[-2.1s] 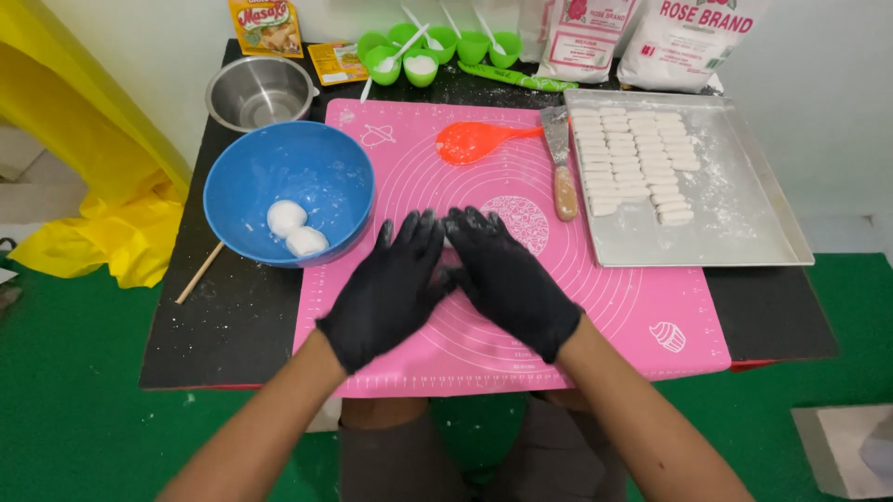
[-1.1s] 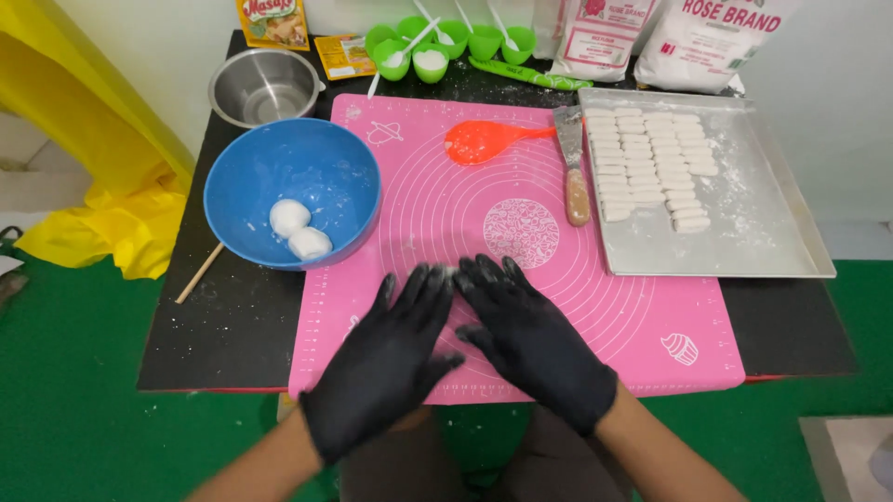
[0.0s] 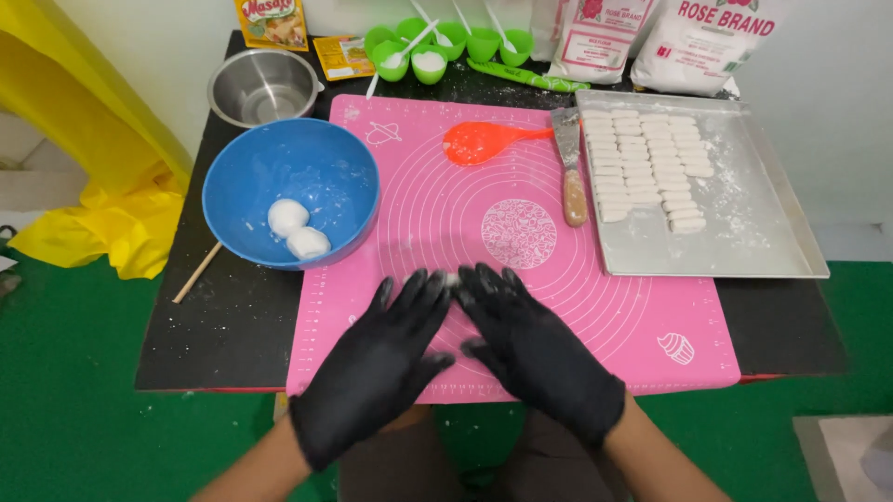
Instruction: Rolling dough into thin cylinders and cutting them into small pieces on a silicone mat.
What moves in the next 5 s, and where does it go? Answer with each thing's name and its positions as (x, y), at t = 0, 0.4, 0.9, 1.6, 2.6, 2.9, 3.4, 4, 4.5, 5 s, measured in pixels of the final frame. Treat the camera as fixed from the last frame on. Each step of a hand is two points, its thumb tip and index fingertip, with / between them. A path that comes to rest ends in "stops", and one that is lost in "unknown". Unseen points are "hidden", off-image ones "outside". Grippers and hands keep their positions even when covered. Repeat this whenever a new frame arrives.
white dough rope: (451, 280) (452, 244) (454, 247) (455, 252) (461, 286) (453, 266) hidden hidden (464, 290) (464, 277)
left hand: (457, 357)/(452, 296) (459, 278)/(446, 217) (462, 331)/(450, 266) (460, 296)/(446, 237) (451, 369)/(441, 309) (453, 301)/(442, 245) (479, 345)/(456, 276) (465, 351)/(455, 281) (471, 391)/(455, 310) (467, 339)/(464, 274)
right hand: (458, 348)/(452, 293) (461, 268)/(457, 215) (461, 320)/(451, 266) (456, 284)/(456, 235) (451, 365)/(451, 306) (453, 289)/(455, 238) (456, 338)/(457, 270) (456, 360)/(459, 277) (472, 408)/(459, 304) (458, 368)/(458, 268)

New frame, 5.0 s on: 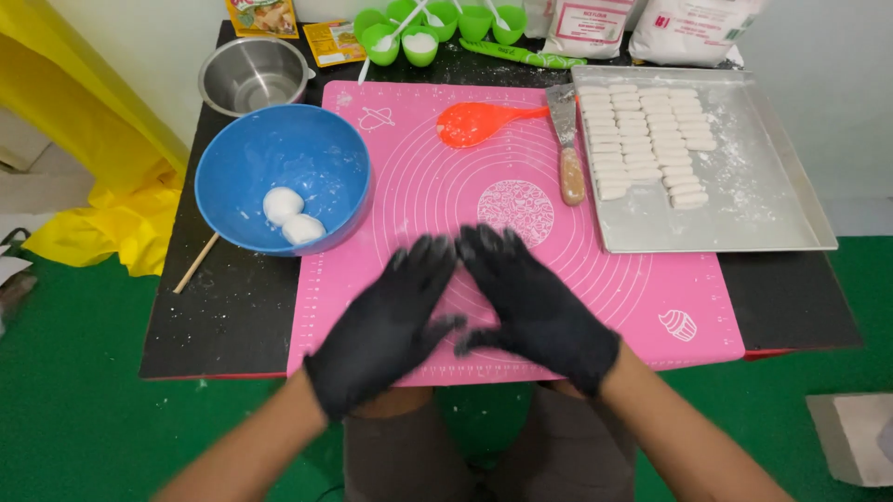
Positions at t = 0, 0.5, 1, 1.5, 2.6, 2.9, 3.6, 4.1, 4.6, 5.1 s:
white dough rope: (459, 259) (458, 246) (453, 248) (449, 254) (440, 250) (456, 272) (459, 287) (463, 299) (464, 284) (462, 308)
left hand: (463, 320)/(458, 255) (464, 283)/(454, 228) (455, 288)/(445, 228) (452, 302)/(443, 243) (445, 291)/(431, 237) (442, 349)/(434, 284) (427, 384)/(443, 312) (455, 351)/(439, 289) (463, 310)/(444, 253) (457, 366)/(441, 301)
right hand: (455, 349)/(453, 250) (448, 308)/(455, 218) (441, 305)/(449, 222) (446, 320)/(448, 239) (431, 325)/(438, 234) (446, 374)/(439, 281) (471, 376)/(460, 288) (471, 374)/(479, 283) (457, 340)/(474, 250) (479, 386)/(479, 298)

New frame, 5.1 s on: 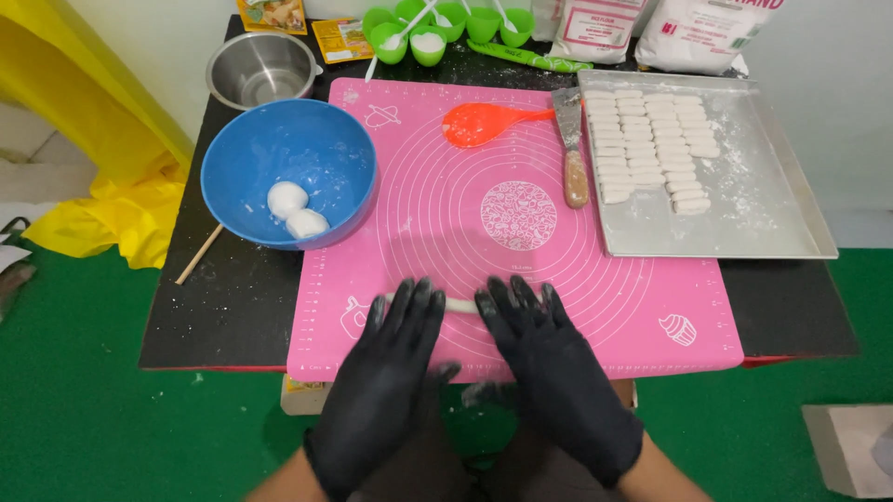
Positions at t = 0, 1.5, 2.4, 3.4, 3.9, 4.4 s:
left hand: (455, 363)/(441, 297) (425, 348)/(416, 293) (419, 312)/(427, 276) (426, 328)/(443, 296) (425, 329)/(431, 305) (426, 328)/(441, 303)
right hand: (476, 385)/(478, 296) (425, 368)/(422, 291) (484, 318)/(486, 276) (500, 323)/(490, 301) (505, 330)/(494, 308) (501, 334)/(493, 316)

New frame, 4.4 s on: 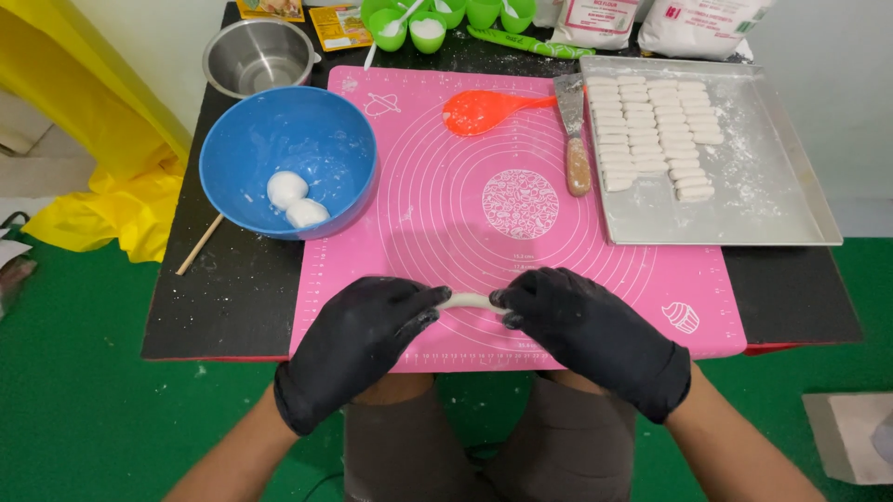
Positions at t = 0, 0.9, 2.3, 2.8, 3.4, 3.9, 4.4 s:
left hand: (430, 316)/(445, 292) (431, 315)/(439, 296) (453, 307)/(455, 280) (457, 318)/(460, 265) (453, 344)/(460, 295) (457, 323)/(467, 275) (478, 349)/(489, 293)
right hand: (505, 322)/(497, 305) (517, 316)/(512, 299) (495, 311)/(501, 285) (459, 352)/(467, 272) (471, 379)/(484, 295) (463, 369)/(480, 275) (527, 304)/(527, 270)

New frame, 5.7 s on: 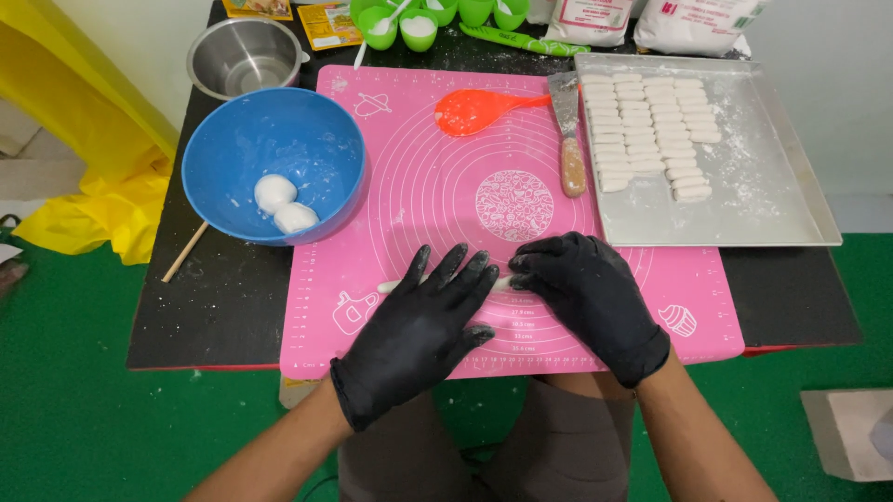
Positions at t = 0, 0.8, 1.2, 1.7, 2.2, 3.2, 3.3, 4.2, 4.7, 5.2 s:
metal scraper with wooden handle: (568, 134) (568, 134) (568, 134) (568, 134) (568, 134) (568, 134) (568, 134) (565, 137) (568, 131) (626, 116)
left hand: (490, 330)/(497, 274) (413, 295)/(428, 275) (403, 291)/(420, 276) (416, 291)/(429, 273) (457, 300)/(461, 262) (495, 299)/(501, 269) (493, 295)/(499, 269) (510, 298)/(511, 274) (505, 240)/(511, 231) (487, 174)/(492, 153)
right hand: (517, 282)/(514, 263) (537, 284)/(527, 276) (530, 291)/(523, 279) (497, 292)/(501, 281) (507, 297)/(502, 284) (538, 269)/(535, 255) (567, 219)/(555, 200) (584, 192)/(564, 186) (575, 179)/(556, 180) (658, 100)/(668, 63)

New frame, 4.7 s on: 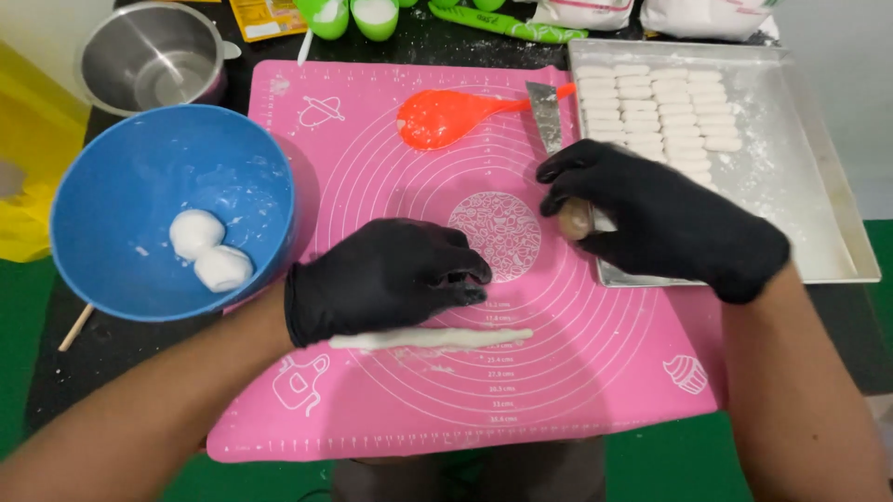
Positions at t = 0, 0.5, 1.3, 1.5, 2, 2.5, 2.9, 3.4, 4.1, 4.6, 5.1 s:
metal scraper with wooden handle: (558, 163) (638, 147) (505, 234) (504, 240) (524, 226) (554, 231) (532, 240) (519, 247) (521, 262) stops
left hand: (480, 297)/(489, 278) (455, 217)/(461, 187) (472, 315)/(484, 294) (473, 314)/(479, 299) (467, 305)/(485, 291) (471, 355)/(448, 328) (466, 311)/(468, 312) (469, 316)/(452, 311) (474, 318)/(456, 317) (478, 326)/(478, 321) (474, 315)/(437, 317)
right hand: (568, 218)/(544, 215) (681, 126)/(694, 70) (500, 275)/(497, 246) (497, 279)/(496, 257) (503, 268)/(505, 255) (564, 250)/(537, 242) (515, 284)/(493, 268) (511, 287)/(488, 269) (510, 317)/(493, 292) (501, 323)/(497, 310) (504, 315)/(493, 304)

